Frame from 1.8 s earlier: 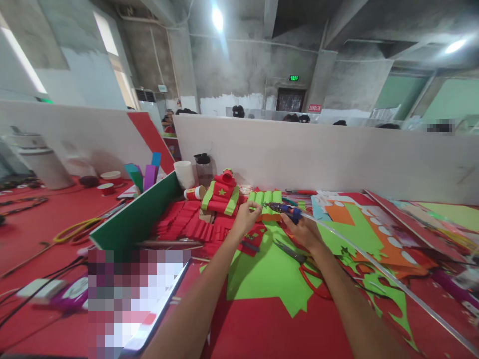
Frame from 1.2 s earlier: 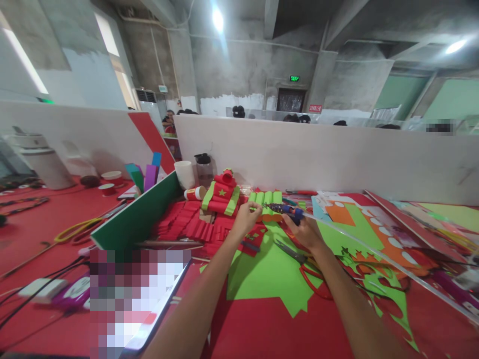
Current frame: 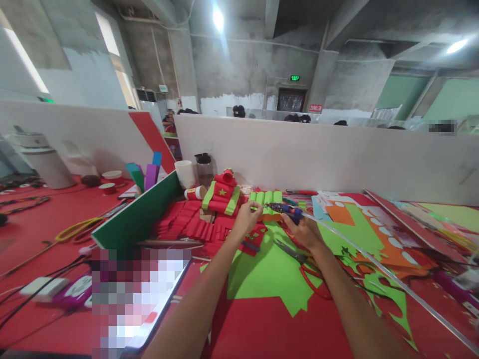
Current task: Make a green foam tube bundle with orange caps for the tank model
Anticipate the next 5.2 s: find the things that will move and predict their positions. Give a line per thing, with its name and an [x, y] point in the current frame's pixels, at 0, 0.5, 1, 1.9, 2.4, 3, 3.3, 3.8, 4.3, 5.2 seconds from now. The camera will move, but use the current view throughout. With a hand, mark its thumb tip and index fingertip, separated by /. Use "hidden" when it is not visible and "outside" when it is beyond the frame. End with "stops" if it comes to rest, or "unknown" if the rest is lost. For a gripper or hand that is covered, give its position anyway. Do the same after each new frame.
right hand: [284, 215]/[284, 214] [284, 216]/[286, 215] [285, 215]/[286, 213] [288, 213]/[288, 219] [287, 214]/[288, 216] [286, 214]/[286, 212] [287, 214]/[287, 211] [286, 214]/[286, 212] [287, 214]/[286, 215] [290, 213]/[292, 223]

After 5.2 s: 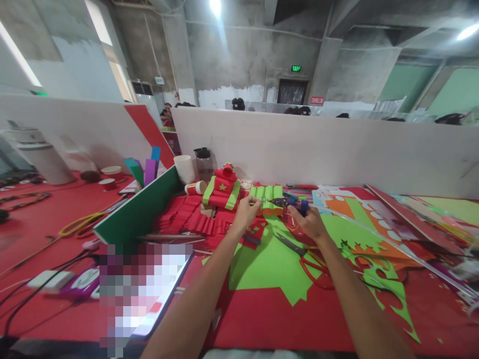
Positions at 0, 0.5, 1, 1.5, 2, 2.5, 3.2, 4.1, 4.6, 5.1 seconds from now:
right hand: [290, 207]/[293, 217] [311, 196]/[303, 191] [321, 195]/[304, 191] [296, 202]/[298, 213] [290, 206]/[293, 218] [288, 208]/[288, 213] stops

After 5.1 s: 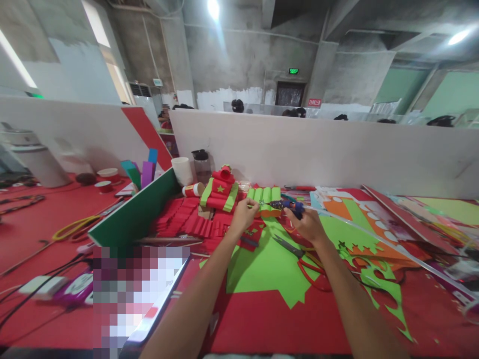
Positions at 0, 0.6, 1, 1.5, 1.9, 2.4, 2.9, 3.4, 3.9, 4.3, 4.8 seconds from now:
blue hot glue gun: [290, 205] [295, 202] [294, 211] [303, 207] [313, 194] [320, 193] [322, 190] [314, 203] [311, 215] stops
small green foam star: [263, 203] [264, 203] [261, 201] [258, 198] [258, 198] [258, 199] [260, 200] [259, 199] [257, 198] [255, 195] [251, 193]
left hand: [259, 206]/[258, 209] [259, 206]/[259, 209] [259, 205]/[259, 208] [256, 200]/[254, 204] [255, 200]/[255, 204] [257, 201]/[256, 205] [257, 202]/[256, 205] [257, 201]/[255, 205] [255, 200]/[254, 204] [253, 198]/[251, 202] [250, 197]/[248, 200]
right hand: [287, 210]/[286, 214] [290, 206]/[294, 219] [292, 213]/[297, 225] [306, 214]/[302, 221] [311, 209]/[311, 205] [314, 204]/[318, 199] [320, 202]/[322, 198] [313, 213]/[316, 212] [311, 222]/[319, 217] [284, 210]/[279, 201] [283, 215]/[266, 205]

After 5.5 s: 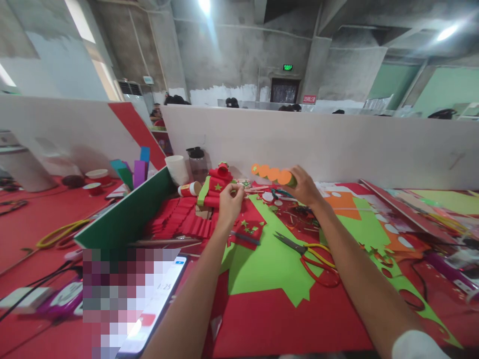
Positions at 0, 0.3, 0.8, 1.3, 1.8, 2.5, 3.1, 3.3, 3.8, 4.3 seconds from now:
green tube bundle with orange caps: [274, 177] [277, 182] [275, 189] [274, 190] [275, 191] [275, 191] [277, 187] [283, 184] stops
small green foam star: [246, 185] [247, 183] [253, 190] [257, 191] [260, 192] [261, 192] [264, 187] [270, 185] [276, 184] [275, 186]
left hand: [244, 188]/[243, 191] [247, 187]/[246, 190] [251, 192]/[250, 195] [253, 195]/[253, 197] [257, 196]/[257, 197] [260, 198]/[260, 200] [258, 194]/[261, 190] [261, 198]/[265, 182] [268, 205]/[276, 185] [269, 205]/[277, 185]
right hand: [281, 184]/[280, 175] [280, 189]/[284, 176] [276, 196]/[281, 185] [275, 198]/[282, 189] [274, 199]/[282, 190] [274, 202]/[280, 190] [283, 195]/[286, 182] [293, 193]/[292, 178] stops

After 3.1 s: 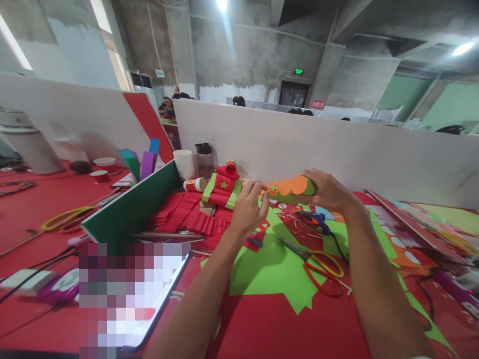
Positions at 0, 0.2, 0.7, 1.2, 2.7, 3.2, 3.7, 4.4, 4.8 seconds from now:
small green foam star: [273, 188] [280, 187] [286, 187] [285, 189] [285, 186] [283, 189] [277, 191] stops
left hand: [267, 195]/[270, 191] [270, 200]/[275, 184] [276, 207]/[286, 188] [278, 207]/[287, 188] [277, 205]/[287, 192] [276, 203]/[282, 190] [273, 201]/[278, 199] [273, 202]/[278, 192] [272, 201]/[276, 198]
right hand: [293, 199]/[296, 186] [303, 197]/[302, 182] [307, 197]/[306, 180] [306, 199]/[304, 181] [307, 196]/[306, 180] [305, 198]/[303, 182] [299, 200]/[300, 186] stops

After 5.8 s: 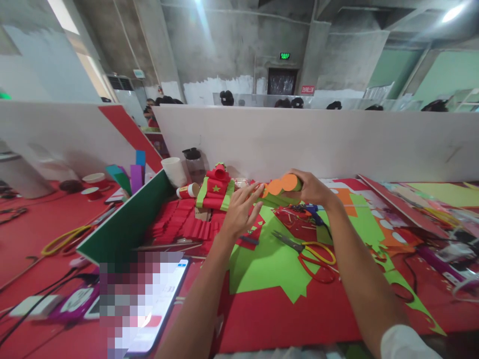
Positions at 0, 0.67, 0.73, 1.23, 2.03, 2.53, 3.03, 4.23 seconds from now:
green tube bundle with orange caps: [279, 190] [281, 181] [282, 181] [282, 179] [279, 174] [278, 176] [279, 179] [265, 188]
small green foam star: [266, 189] [270, 180] [270, 180] [271, 176] [269, 171] [269, 172] hidden hidden
small green foam star: hidden [250, 225] [250, 225] [253, 224] [260, 208] [274, 204] [271, 184] [256, 181]
left hand: [261, 204]/[265, 187] [251, 232]/[249, 228] [251, 233]/[250, 229] [250, 228]/[250, 228] [263, 215]/[262, 215] [266, 209]/[276, 207] [270, 190]/[269, 191] [255, 186]/[258, 187]
right hand: [283, 198]/[280, 182] [287, 186]/[288, 174] [287, 186]/[288, 174] [288, 184]/[291, 171] [288, 179]/[292, 170] [288, 180]/[291, 170] [284, 183]/[287, 175] [281, 192]/[272, 183]

